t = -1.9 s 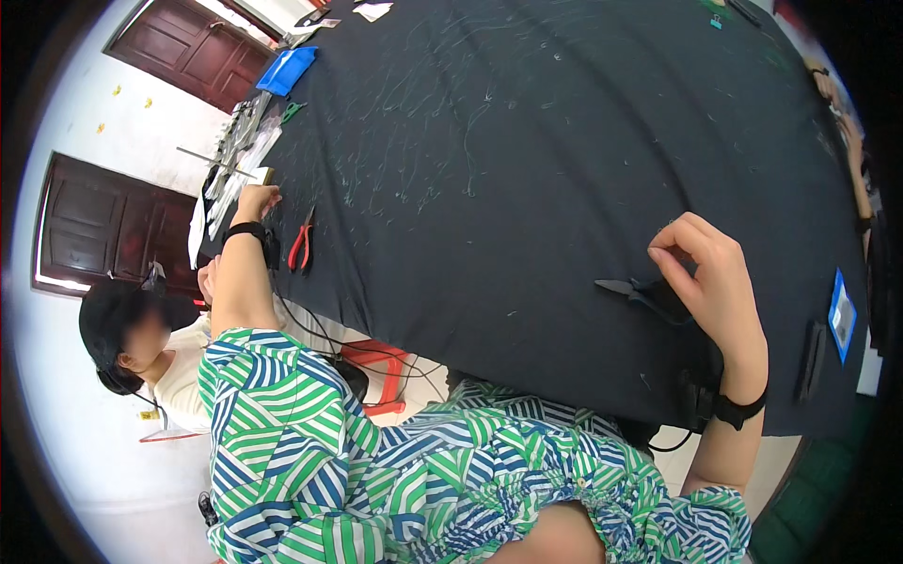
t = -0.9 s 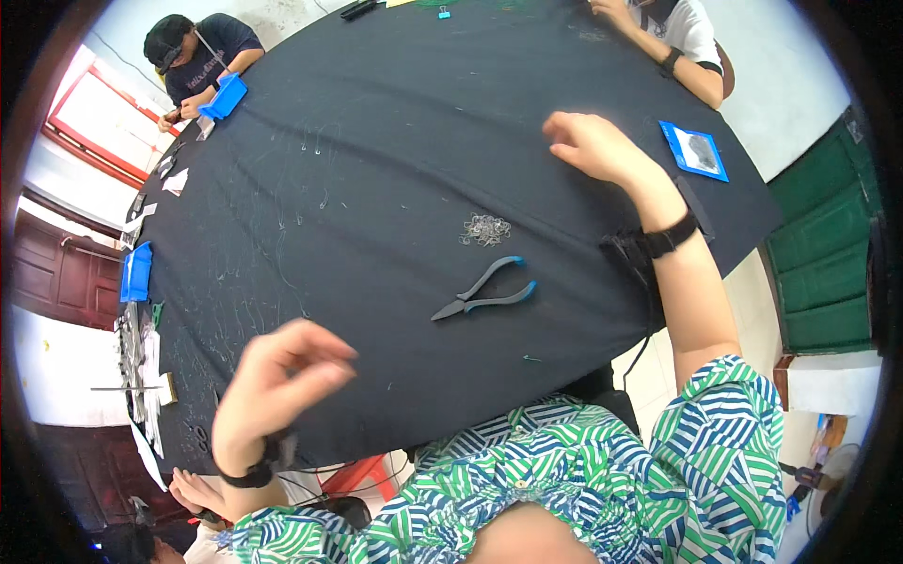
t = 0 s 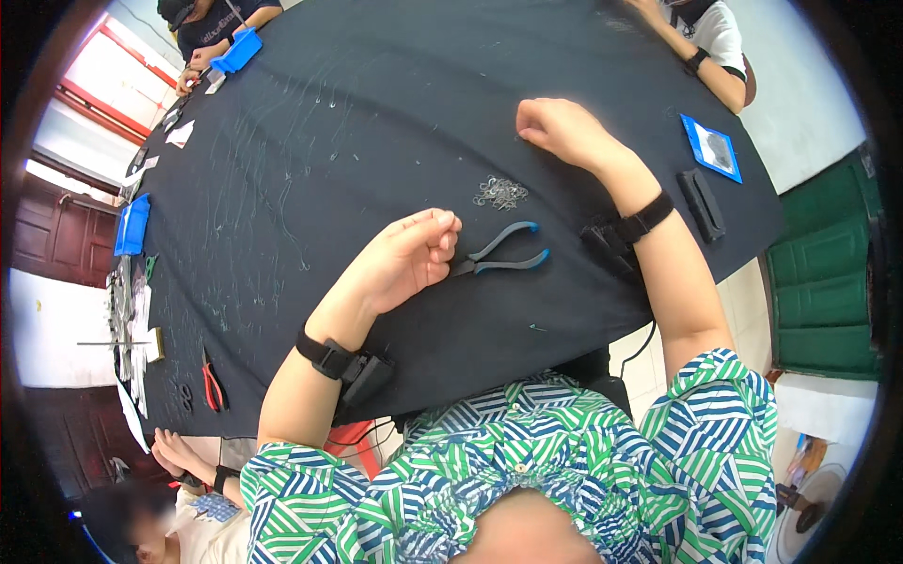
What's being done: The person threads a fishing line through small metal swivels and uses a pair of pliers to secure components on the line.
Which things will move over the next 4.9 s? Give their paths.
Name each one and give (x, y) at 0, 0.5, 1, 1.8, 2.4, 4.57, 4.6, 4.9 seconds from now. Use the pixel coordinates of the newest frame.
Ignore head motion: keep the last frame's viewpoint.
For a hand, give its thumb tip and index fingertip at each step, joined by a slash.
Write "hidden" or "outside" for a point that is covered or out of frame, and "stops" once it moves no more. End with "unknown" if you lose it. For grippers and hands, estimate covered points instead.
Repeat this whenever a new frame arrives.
green fishing line: (505, 144) (420, 188) (427, 215) (428, 219) (423, 260) (435, 301) stops
left hand: (447, 217)/(452, 234) (405, 194)/(423, 175) (419, 215)/(422, 234) (398, 213)/(403, 223) (370, 358)/(365, 341) (436, 208)/(441, 214) stops
right hand: (526, 132)/(526, 124) (440, 187)/(443, 177) (439, 218)/(440, 214) (458, 219)/(469, 219) (481, 146)/(488, 151) (462, 216)/(467, 209) stops

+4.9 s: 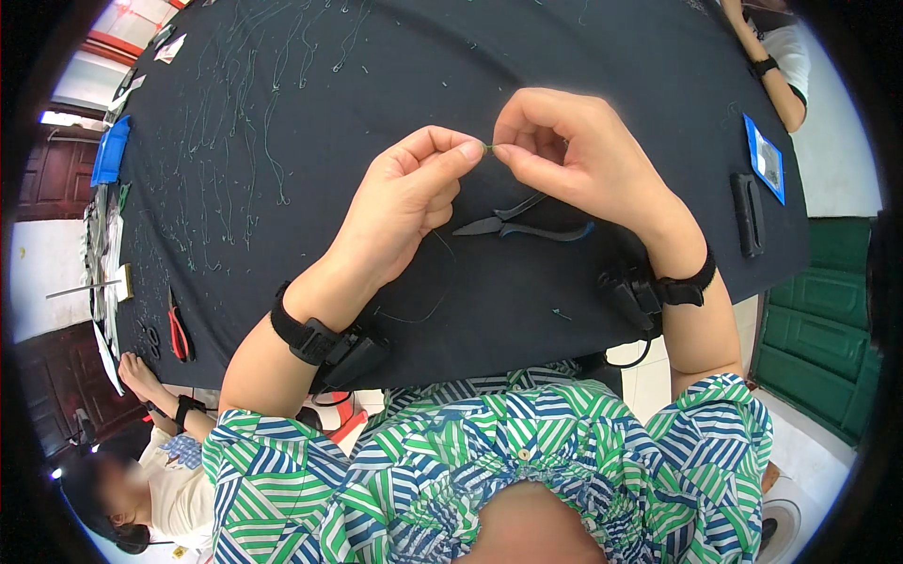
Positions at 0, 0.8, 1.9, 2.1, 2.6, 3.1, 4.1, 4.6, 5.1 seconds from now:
small metal swivel: hidden hidden (514, 150) (512, 152) (490, 147) (483, 150) stops
right hand: (513, 156)/(518, 148) (534, 136)/(528, 122) (532, 146)/(535, 138) (527, 153)/(532, 145) (506, 154)/(511, 149) (499, 162)/(509, 148) (502, 150)/(510, 139) stops

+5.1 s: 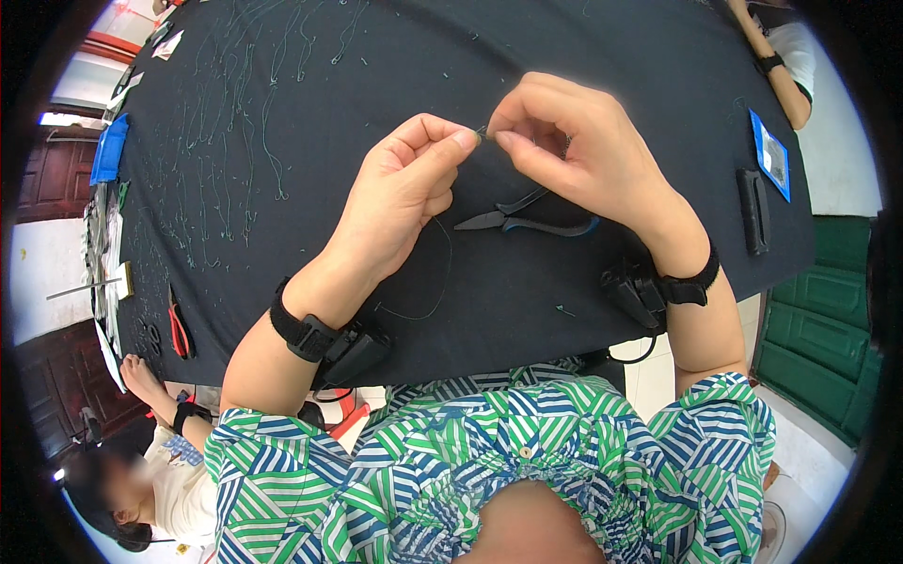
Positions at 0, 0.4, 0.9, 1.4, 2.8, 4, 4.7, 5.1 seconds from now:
small metal swivel: (485, 137) (484, 137) (486, 150) stops
left hand: (464, 131)/(468, 145) (466, 132)/(469, 146) (466, 136)/(472, 145) (473, 142)/(477, 152) (472, 139)/(478, 147) (478, 147)/(484, 155) (479, 151)/(485, 163) (476, 148)/(479, 161)

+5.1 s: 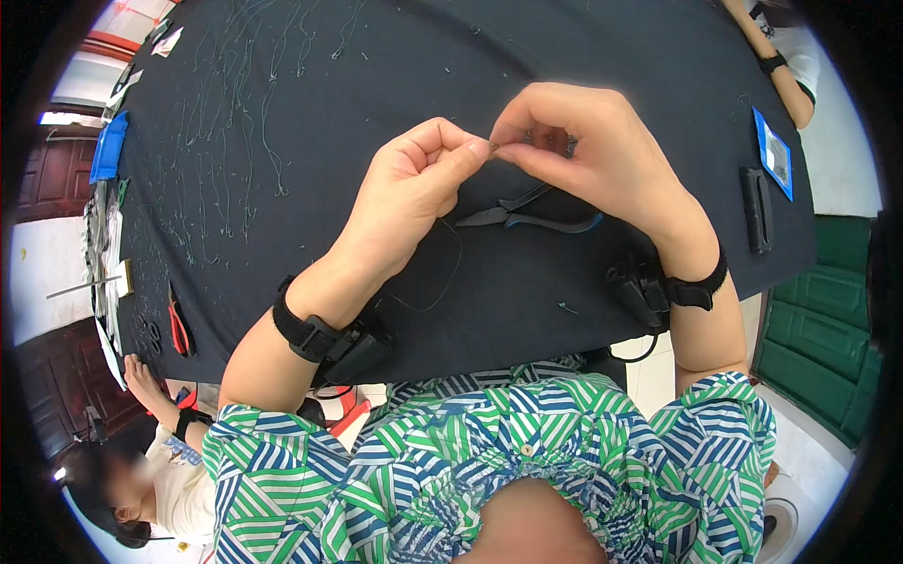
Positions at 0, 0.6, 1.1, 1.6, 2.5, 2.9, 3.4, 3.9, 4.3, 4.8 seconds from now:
green fishing line: (461, 250) (459, 249) (460, 247) (459, 247) (473, 154) (503, 129) (478, 169) (466, 204) (476, 198) (471, 207)
left hand: (478, 142)/(481, 156) (481, 148)/(484, 153) (481, 148)/(478, 158) (479, 147)/(476, 156) (428, 114)/(429, 126) (444, 129)/(445, 140) (465, 149)/(469, 155) (479, 155)/(482, 161) (485, 158)/(492, 153) (479, 157)/(479, 161)
right hand: (512, 156)/(510, 138) (515, 146)/(516, 136) (521, 150)/(517, 132) (523, 151)/(522, 132) (521, 105)/(529, 155) (651, 19)/(656, 53) (527, 125)/(511, 97) (528, 127)/(533, 117) (525, 138)/(526, 129) (528, 153)/(530, 141)

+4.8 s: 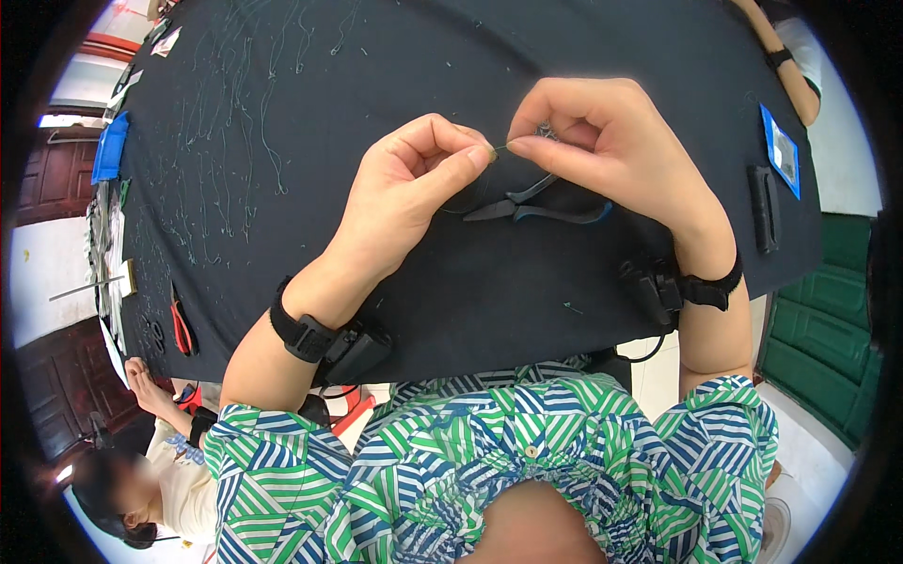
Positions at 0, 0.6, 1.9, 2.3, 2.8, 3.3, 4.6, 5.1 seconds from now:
green fishing line: (473, 206) (479, 196) (480, 192) (475, 196) (478, 196) (488, 192) (452, 157) (452, 148)
left hand: (480, 154)/(480, 158) (484, 155)/(493, 149) (482, 148)/(479, 153) (477, 152)/(469, 163) (472, 153)/(464, 161) (475, 169)/(460, 177) (442, 136)/(432, 145) (437, 137)/(428, 144)
right hand: (531, 149)/(533, 137) (525, 133)/(529, 125) (519, 149)/(514, 112) (503, 163)/(497, 139) (505, 157)/(502, 142) (510, 168)/(506, 153) (478, 175)/(485, 166) (471, 152)/(459, 157)

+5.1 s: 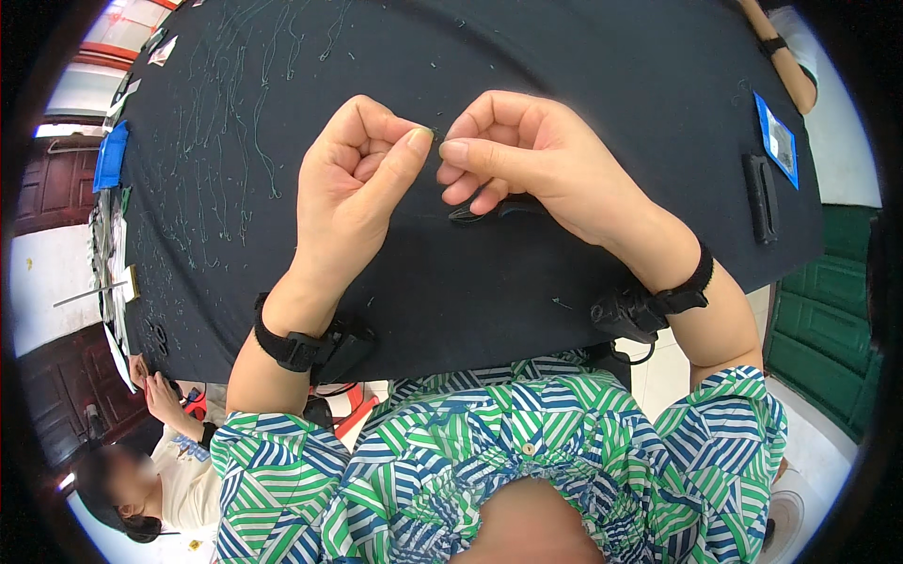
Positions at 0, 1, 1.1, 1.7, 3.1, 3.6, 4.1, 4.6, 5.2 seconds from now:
green fishing line: (436, 145) (464, 148) (462, 147) (429, 140) (459, 165) (450, 173) (437, 139) (440, 144) (456, 140)
small metal swivel: hidden (469, 153) (467, 152) hidden (450, 135) hidden hidden hidden (460, 144)
left hand: (421, 135)/(413, 142) (452, 164)/(436, 169) (449, 163)/(436, 166) (417, 132)/(408, 139) (438, 150)/(422, 157) (422, 134)/(409, 142) (422, 137)/(409, 145) (425, 131)/(417, 139) (445, 152)/(429, 158)
right hand: (453, 149)/(445, 154) (468, 142)/(472, 141) (466, 142)/(471, 143) (443, 157)/(449, 159) (484, 125)/(488, 111) (465, 166)/(465, 144) (453, 149)/(459, 146) (462, 150)/(470, 146) (479, 132)/(482, 119)

